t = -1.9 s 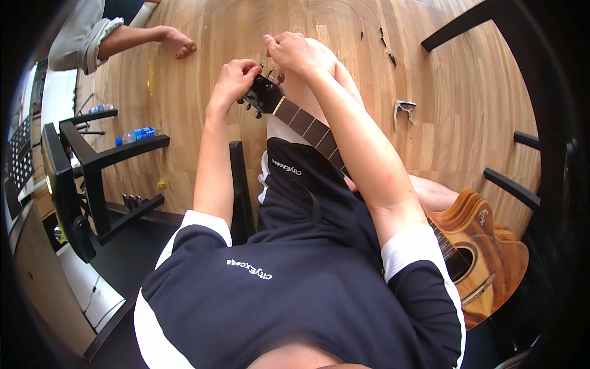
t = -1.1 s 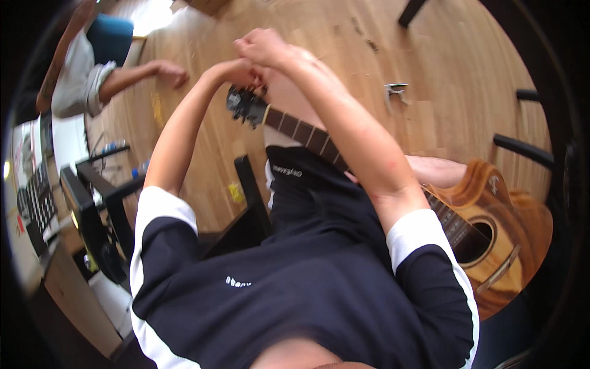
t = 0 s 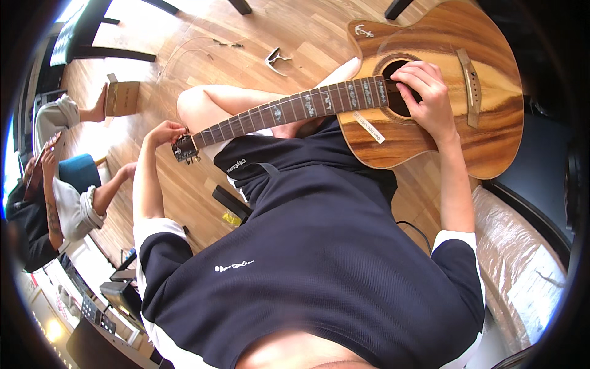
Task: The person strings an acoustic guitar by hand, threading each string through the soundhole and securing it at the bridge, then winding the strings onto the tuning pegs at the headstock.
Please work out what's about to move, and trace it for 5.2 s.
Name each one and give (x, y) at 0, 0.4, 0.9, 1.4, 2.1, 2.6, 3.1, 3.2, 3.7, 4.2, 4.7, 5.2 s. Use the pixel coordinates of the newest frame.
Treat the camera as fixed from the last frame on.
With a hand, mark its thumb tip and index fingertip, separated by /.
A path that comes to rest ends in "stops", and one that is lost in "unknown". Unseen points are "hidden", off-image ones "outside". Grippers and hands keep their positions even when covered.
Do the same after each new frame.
wooden acoustic guitar: (347, 97) (337, 99) (328, 99) (325, 98) (323, 99) (324, 98) (323, 98) (323, 98) (324, 98) (319, 101) (339, 95) (312, 107)
right hand: (401, 85)/(398, 77) (396, 80)/(388, 71) (403, 79)/(393, 68) (404, 78)/(394, 67) (405, 78)/(394, 67) (405, 78)/(394, 66) (405, 78)/(394, 66) (405, 78)/(394, 66) (405, 79)/(393, 67) (405, 78)/(394, 66) (240, 61)/(227, 65) (189, 120)/(187, 120)

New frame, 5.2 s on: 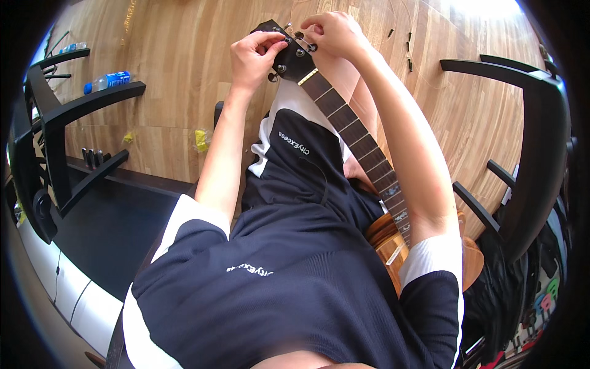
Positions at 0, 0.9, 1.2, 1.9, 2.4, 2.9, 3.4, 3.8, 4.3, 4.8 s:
right hand: (312, 32)/(307, 26) (307, 31)/(309, 30) (307, 36)/(300, 31) (295, 33)/(298, 30) (297, 34)/(299, 29) (296, 31)/(295, 26) (298, 31)/(301, 30) (298, 31)/(302, 32) (299, 34)/(299, 32) (306, 41)/(299, 33)

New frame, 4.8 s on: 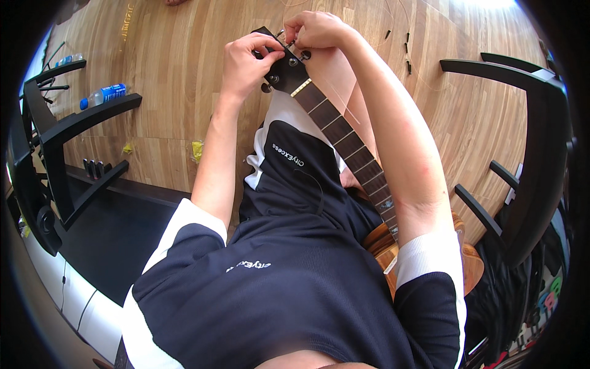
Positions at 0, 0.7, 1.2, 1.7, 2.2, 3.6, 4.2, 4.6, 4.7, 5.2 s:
right hand: (300, 48)/(293, 39) (300, 45)/(290, 39) (297, 44)/(292, 39) (290, 39)/(290, 35) (293, 43)/(291, 39) (288, 40)/(295, 38) (291, 37)/(295, 36) (294, 37)/(285, 39) stops

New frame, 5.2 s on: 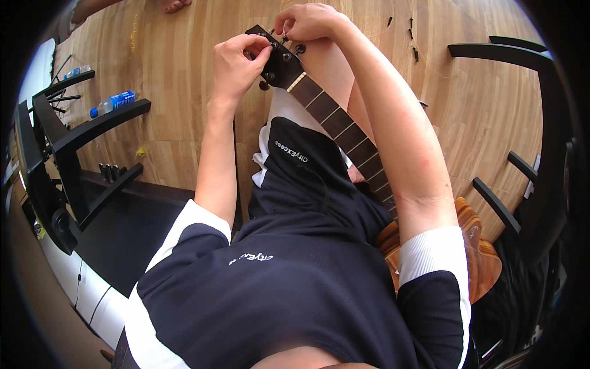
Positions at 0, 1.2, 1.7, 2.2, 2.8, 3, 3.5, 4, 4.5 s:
thin metal guitar string: hidden (377, 32) outside outside outside outside outside outside (385, 0)
right hand: (292, 32)/(281, 31) (292, 42)/(296, 36) (290, 36)/(292, 32) stops

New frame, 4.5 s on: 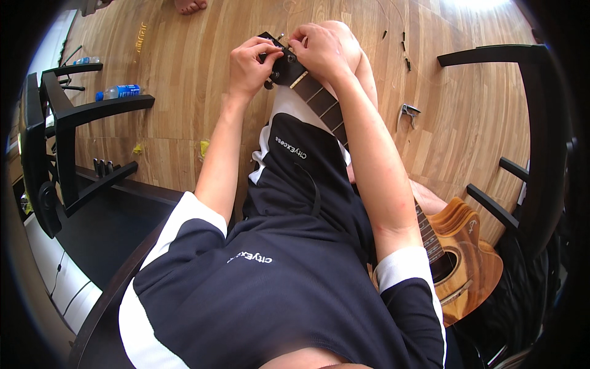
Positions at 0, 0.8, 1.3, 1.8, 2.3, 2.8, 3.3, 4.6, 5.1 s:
wooden acoustic guitar: (395, 196) (409, 212) (386, 189) (413, 226) (410, 215) (406, 201) (396, 207) stops
thin metal guitar string: (380, 11) hidden hidden hidden outside outside outside (383, 7) (379, 6)
left hand: (279, 52)/(279, 48) (282, 49)/(278, 46) (251, 36)/(250, 36) (262, 41)/(260, 43) (275, 49)/(271, 50) (284, 51)/(281, 48) (281, 53)/(275, 50) (281, 50)/(281, 43) (281, 49)/(284, 41)
right hand: (295, 41)/(294, 41) (308, 43)/(310, 44) (406, 128)/(402, 121) (451, 289)/(461, 288) (454, 291)/(464, 294) (477, 229)/(485, 219) (302, 47)/(302, 40) (288, 40)/(285, 42) (290, 41)/(289, 44)

